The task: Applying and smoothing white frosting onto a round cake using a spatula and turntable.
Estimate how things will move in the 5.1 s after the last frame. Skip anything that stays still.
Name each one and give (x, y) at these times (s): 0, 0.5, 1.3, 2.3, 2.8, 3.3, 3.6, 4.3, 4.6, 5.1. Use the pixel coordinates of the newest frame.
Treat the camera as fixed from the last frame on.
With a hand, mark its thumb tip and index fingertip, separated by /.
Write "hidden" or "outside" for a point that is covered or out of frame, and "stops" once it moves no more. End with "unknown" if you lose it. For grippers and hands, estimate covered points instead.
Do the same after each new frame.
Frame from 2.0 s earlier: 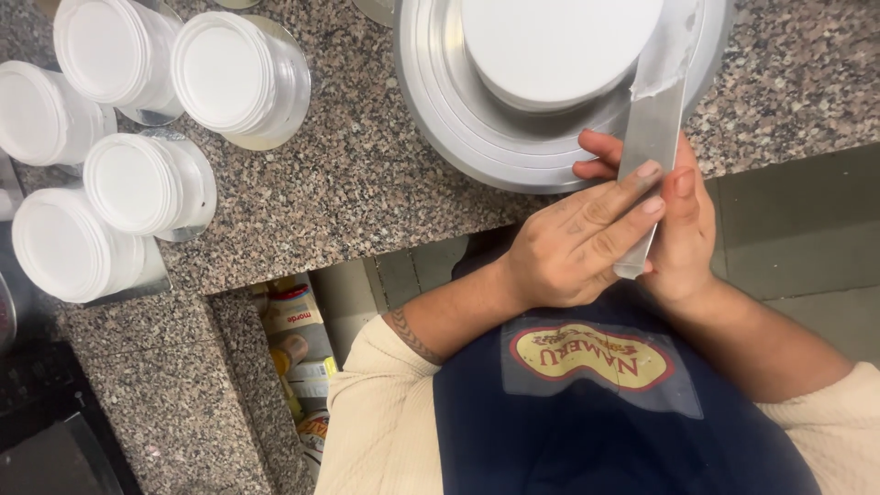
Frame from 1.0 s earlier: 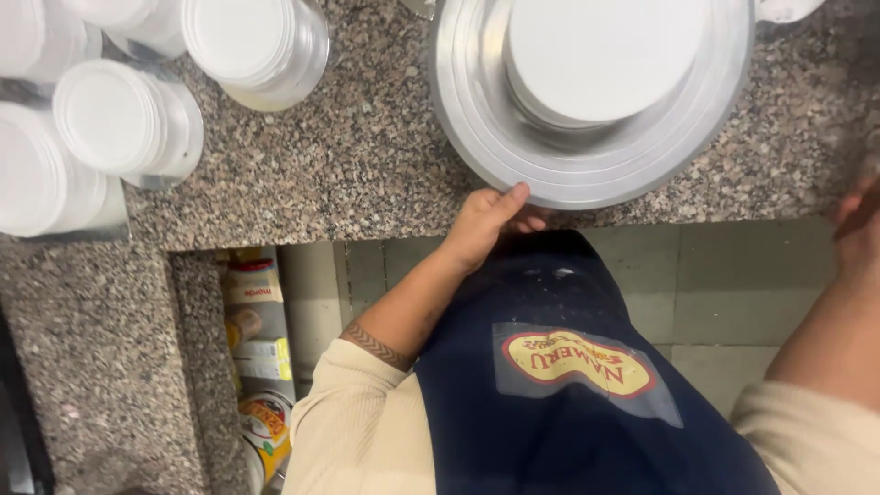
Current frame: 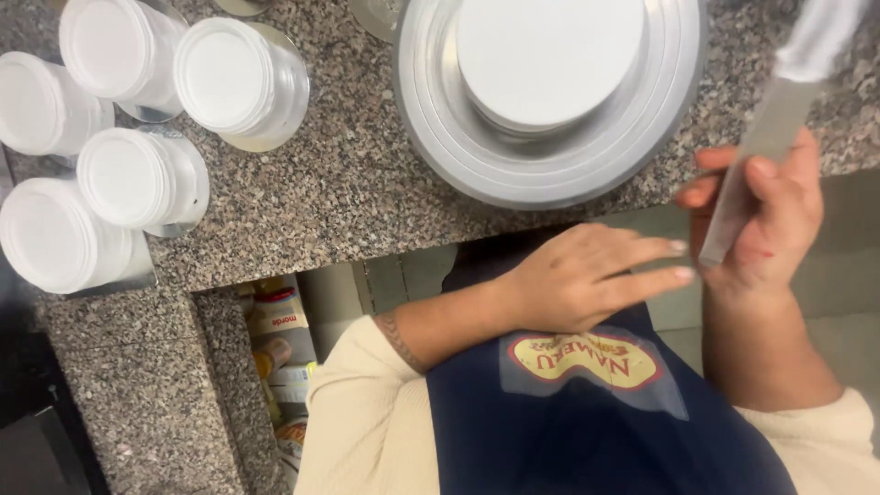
long metal icing spatula: (784, 103) (708, 163) (686, 171) (671, 174) (667, 173) (670, 168) (751, 139) (855, 99) (745, 62) (704, 94)
left hand: (633, 287)/(685, 275) (687, 307)/(721, 283) (686, 320)/(711, 286) (673, 317)/(691, 282) (681, 319)/(690, 280) (678, 312)/(696, 275) (649, 297)/(674, 254) (456, 171)/(462, 156) (381, 40)/(415, 31) (335, 119)/(357, 117)
right hand: (759, 172)/(764, 140) (763, 217)/(670, 161) (736, 219)/(647, 167) (715, 218)/(630, 175) (710, 219)/(626, 180) (712, 218)/(632, 178) (758, 169)/(728, 155) (806, 188)/(824, 164) (761, 113)/(787, 48) (732, 154)/(744, 91)

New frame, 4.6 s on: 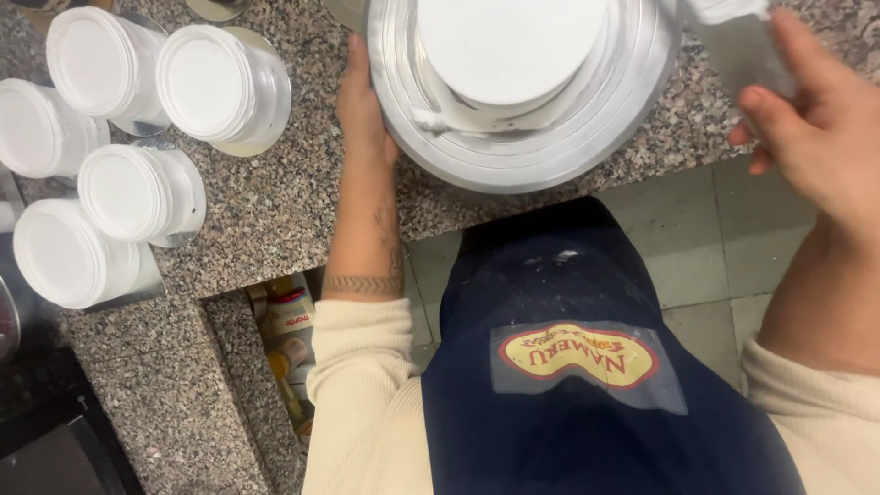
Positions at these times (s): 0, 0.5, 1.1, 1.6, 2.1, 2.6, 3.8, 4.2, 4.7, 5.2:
long metal icing spatula: (736, 30) (704, 65) outside outside (686, 122) (644, 147) hidden hidden outside outside
metal turntable with white cake: (523, 52) (533, 51) (506, 52) (497, 63) (513, 73) (523, 80) (492, 33) (515, 49) (483, 72) (483, 72)
white piping bag: hidden hidden hidden outside outside outside outside outside (686, 10) outside
left hand: (354, 42)/(391, 27) (317, 126)/(339, 121) (537, 231)/(542, 220) (372, 181)/(382, 185) (564, 249)/(571, 218) (501, 215)/(518, 208) (476, 189)/(481, 182) (484, 211)/(486, 205) (597, 253)/(598, 234) (846, 180)/outside
right hand: (755, 86)/(782, 10) (727, 132)/(737, 61) outside outside (721, 201)/(700, 151) (663, 223)/(650, 175) unknown

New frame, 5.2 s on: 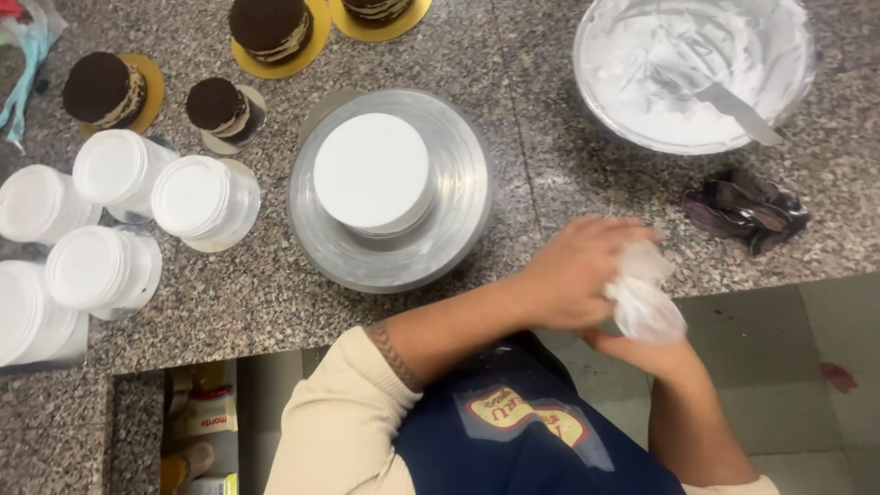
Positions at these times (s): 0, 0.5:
white piping bag: (643, 296) (628, 284)
left hand: (625, 300)/(663, 267) (688, 346)/(657, 324)
right hand: (584, 320)/(591, 280) (593, 210)/(585, 167)

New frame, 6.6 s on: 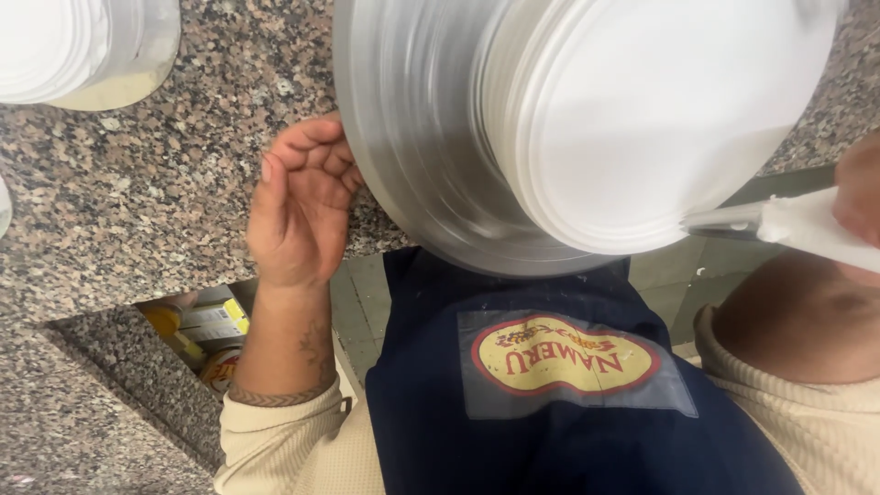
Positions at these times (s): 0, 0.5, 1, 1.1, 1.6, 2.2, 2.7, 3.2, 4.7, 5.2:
metal turntable with white cake: (577, 96) (577, 83) (588, 64) (611, 66) (631, 45) (777, 30) (726, 6) (725, 4) outside outside
left hand: (261, 159)/(334, 138) (299, 177)/(365, 149) (310, 154)/(339, 146) (274, 148)/(315, 109) (438, 274)/(467, 196) (558, 310)/(555, 216) (458, 263)/(507, 239) (434, 167)/(427, 84) (603, 304)/(624, 221) (667, 297)/(678, 238)

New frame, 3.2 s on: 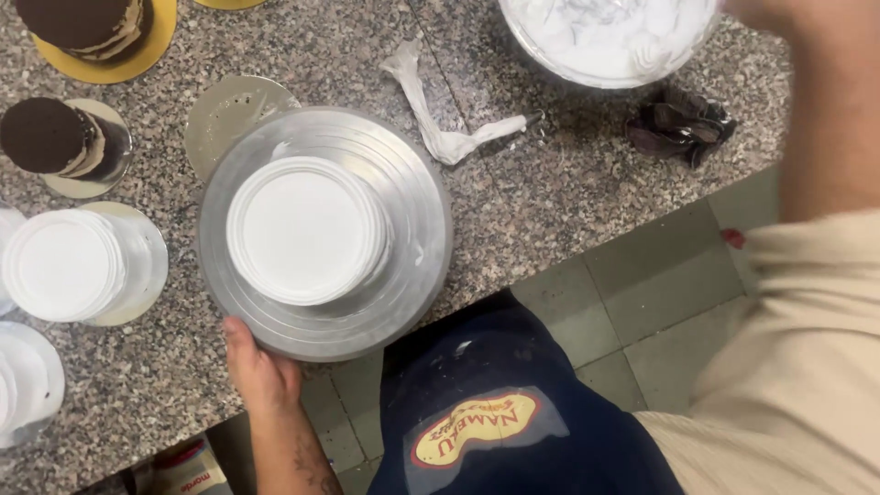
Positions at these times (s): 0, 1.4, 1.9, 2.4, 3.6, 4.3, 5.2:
long metal icing spatula: hidden (673, 173) hidden hidden (532, 157) (548, 149) (578, 171)
metal turntable with white cake: (325, 234) (290, 237) stops
large bowl of white frosting: (609, 21) (609, 21) (609, 21) (609, 21) outside outside outside
dark crumpled cloth: (679, 127) (679, 127) (679, 127) (679, 127) (679, 127) (626, 119) (645, 82)
left hand: (225, 323)/(242, 293) (348, 381)/(378, 333) (400, 370)/(419, 335) (503, 360)/(510, 324) (518, 297)/(525, 303) (518, 289)/(532, 280) (520, 290)/(527, 301)
right hand: outside/(780, 3) (716, 248)/(716, 267) (668, 199)/(671, 191) unknown

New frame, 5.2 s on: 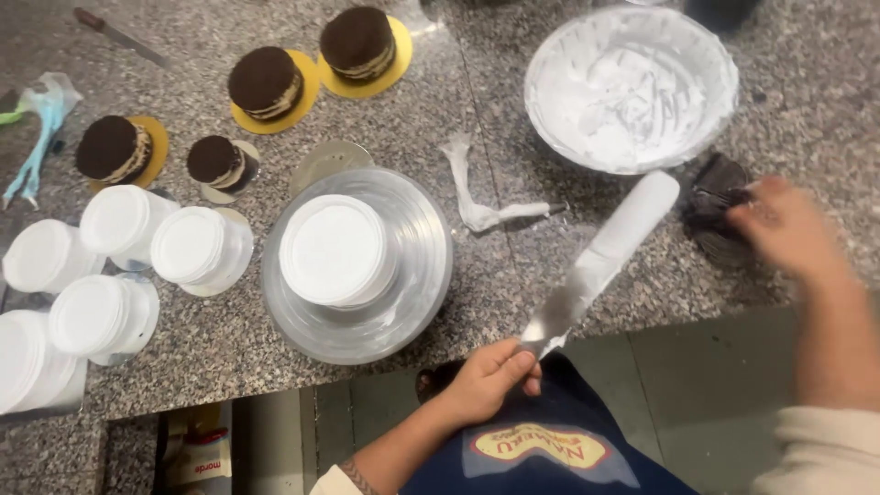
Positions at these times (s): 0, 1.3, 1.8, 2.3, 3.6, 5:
long metal icing spatula: (601, 261) (593, 279) (566, 278) (557, 277) (531, 320) (493, 258)
dark crumpled cloth: (722, 209) (722, 186) (605, 298) (531, 325) (623, 255) hidden
left hand: (526, 356)/(535, 373) (528, 353)/(532, 374) (521, 338)/(521, 360) (524, 351)/(513, 378) (490, 408)/(471, 437) (416, 366)/(437, 367)
right hand: (740, 216)/(761, 193) (689, 211)/(700, 207) (604, 322)/(598, 276) (529, 329)/(519, 318) (627, 261)/(628, 248) (508, 320)/(512, 275)

